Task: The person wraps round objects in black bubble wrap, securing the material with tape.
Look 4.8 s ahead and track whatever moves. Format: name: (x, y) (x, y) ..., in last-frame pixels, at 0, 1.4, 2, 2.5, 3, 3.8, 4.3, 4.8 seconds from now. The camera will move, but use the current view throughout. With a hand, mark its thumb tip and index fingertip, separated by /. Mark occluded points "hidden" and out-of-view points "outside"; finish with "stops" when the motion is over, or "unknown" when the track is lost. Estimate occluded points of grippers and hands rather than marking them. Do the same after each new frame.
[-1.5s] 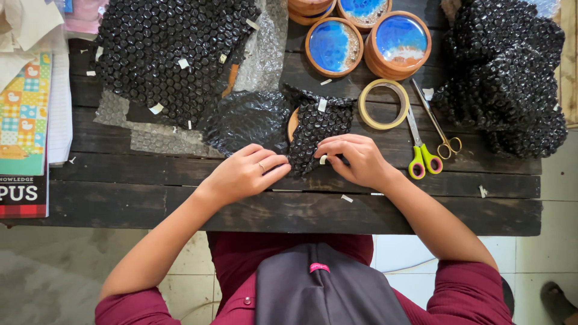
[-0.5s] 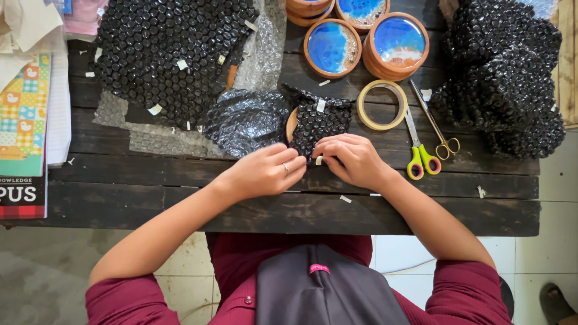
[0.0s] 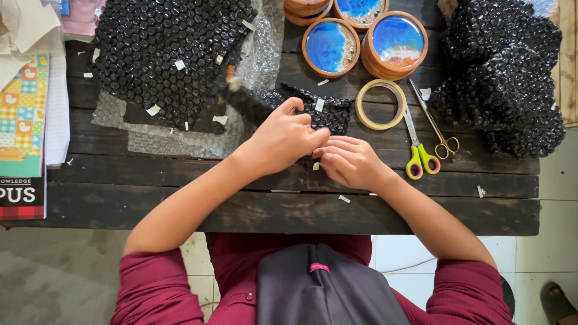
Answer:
black bubble wrap parcel around a coaster: (312, 122) (306, 114) (304, 113) (306, 112) (306, 111) (305, 111) (307, 110) (310, 112)
left hand: (318, 142)/(312, 140) (296, 148)/(299, 141) (305, 156)/(302, 135) (280, 118)/(247, 84) (290, 106)/(248, 59) (277, 115)/(254, 104) (297, 111)/(260, 82) (293, 111)/(280, 101)

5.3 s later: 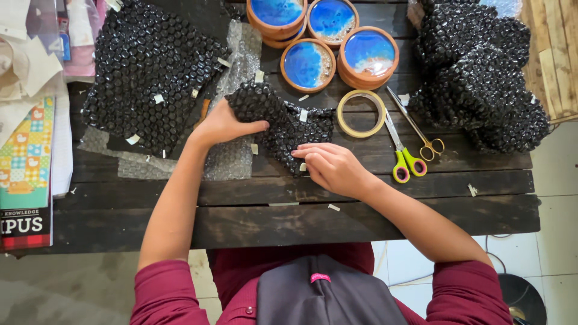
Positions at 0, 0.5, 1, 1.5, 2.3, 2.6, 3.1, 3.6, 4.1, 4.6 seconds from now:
pile of black and clear bubble wrap sheets: (156, 88) (145, 83) (155, 80) stops
left hand: (267, 128)/(264, 102) (247, 117)/(233, 98) (227, 83)/(239, 78) (260, 145)/(282, 110) (273, 116)/(281, 99) (276, 122)/(275, 98) (273, 121)/(277, 105) (275, 118)/(285, 92) (276, 113)/(275, 113) (274, 118)/(243, 89)
right hand: (306, 164)/(309, 163) (306, 162)/(309, 162) (309, 161)/(310, 161) (309, 158)/(311, 159) (310, 158)/(311, 159) (309, 160)/(311, 161) (309, 161)/(311, 162) (303, 159)/(301, 154) stops

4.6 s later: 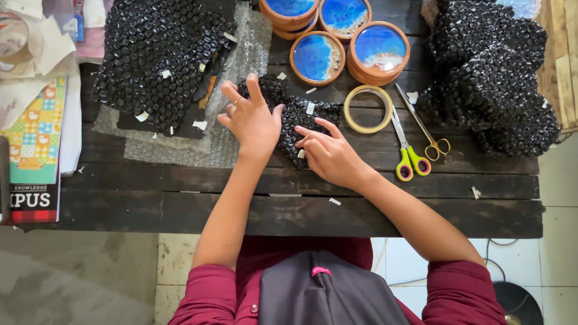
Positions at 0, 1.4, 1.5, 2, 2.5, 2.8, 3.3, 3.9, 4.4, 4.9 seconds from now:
black bubble wrap parcel around a coaster: (294, 119) (288, 116) (288, 117) (291, 117) (301, 125) stops
small piece of tape: (302, 153) (298, 156) (298, 156) (299, 148) (298, 151) (301, 157) (311, 163) (331, 134) (325, 126) (323, 134)
left hand: (279, 111)/(249, 80) (279, 111)/(244, 76) (279, 110)/(249, 79) (282, 111)/(257, 84) (288, 126)/(281, 103) (287, 137)/(288, 113) (301, 162)/(299, 127) (301, 159)/(304, 132) stops
right hand: (303, 153)/(306, 151) (302, 152)/(309, 155) (302, 152)/(308, 155) (303, 146)/(309, 150) (302, 146)/(307, 150) (304, 153)/(310, 154) (315, 158)/(320, 161) (334, 131)/(339, 138) (327, 123)/(331, 129) (325, 133)/(329, 139)

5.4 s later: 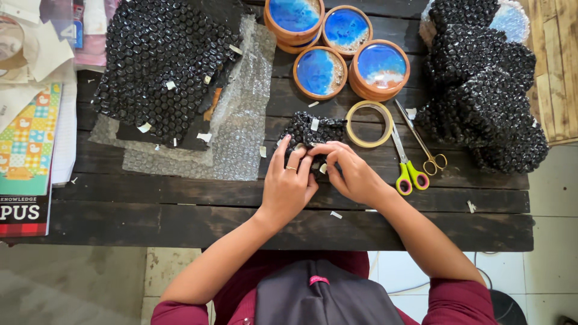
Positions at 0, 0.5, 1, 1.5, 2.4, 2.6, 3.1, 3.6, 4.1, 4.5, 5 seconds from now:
black bubble wrap parcel around a coaster: (312, 140) (312, 140) (312, 141) (294, 140) (242, 145) (244, 143) (247, 140) (250, 140) (252, 140) stops
small piece of tape: (323, 168) (325, 167) (340, 154) (330, 164) (273, 151) (271, 151) (265, 155) stops
left hand: (309, 174)/(309, 155) (309, 173)/(307, 149) (310, 173)/(309, 153) (316, 179)/(304, 156) (252, 159)/(255, 144) (260, 159)/(256, 146) (262, 166)/(255, 153) (259, 159)/(255, 157) (261, 159)/(254, 165) (275, 181)/(260, 160) (268, 179)/(259, 161)
right hand: (326, 165)/(329, 169) (328, 166)/(332, 168) (343, 155)/(344, 161) (335, 165)/(338, 166) (279, 148)/(284, 147) (274, 152)/(280, 150) (266, 154)/(275, 154) (267, 156)/(277, 155) (268, 155)/(284, 137) (269, 155)/(280, 138) (280, 142)/(289, 135)

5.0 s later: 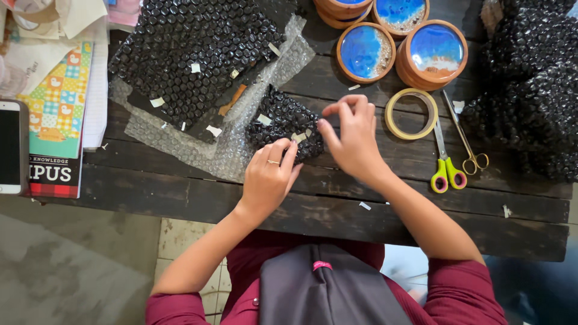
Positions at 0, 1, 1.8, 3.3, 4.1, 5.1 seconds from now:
black bubble wrap parcel around a coaster: (287, 125) (373, 108) (409, 98) (437, 96) (409, 118) (382, 143)
small piece of tape: (297, 137) (362, 129) (394, 121) (410, 111) (387, 142) hidden
left hand: (299, 162)/(293, 144) (313, 160)/(305, 122) (365, 116)/(362, 90) (313, 106)/(314, 96) (402, 102)/(402, 65) (368, 157)/(363, 129)
right hand: (317, 125)/(326, 118) (390, 122)/(399, 103) (416, 119)/(425, 102) (444, 112)/(454, 93) (415, 125)/(425, 103) (384, 134)/(399, 112)

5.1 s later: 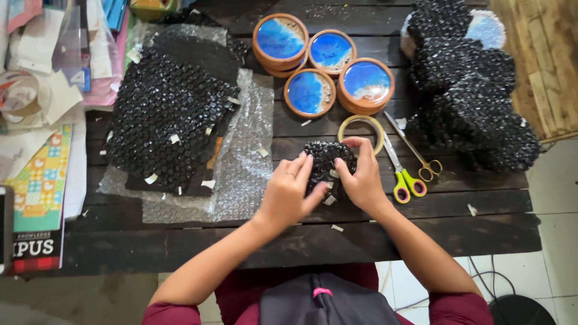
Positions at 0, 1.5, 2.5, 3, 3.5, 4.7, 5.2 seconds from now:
black bubble wrap parcel around a coaster: (327, 166) (313, 147) (301, 143) stops
roll of masking tape: (361, 135) (361, 135) (376, 139) (343, 155) (342, 170) (339, 176) (341, 177)
green-handled scissors: (400, 172) hidden (420, 191) (380, 127) (368, 142) (378, 171) (375, 163)
left hand: (322, 181)/(312, 157) (329, 189)/(301, 136) (361, 159)/(365, 136) (327, 175)/(327, 148) (326, 173)/(323, 167) (334, 160)/(335, 159) (341, 158)/(341, 158)
right hand: (337, 158)/(346, 137) (375, 150)/(379, 136) (401, 205)/(410, 175) (345, 137)/(361, 119) (339, 149)/(351, 139) (401, 183)/(397, 165) (403, 168)/(392, 157)

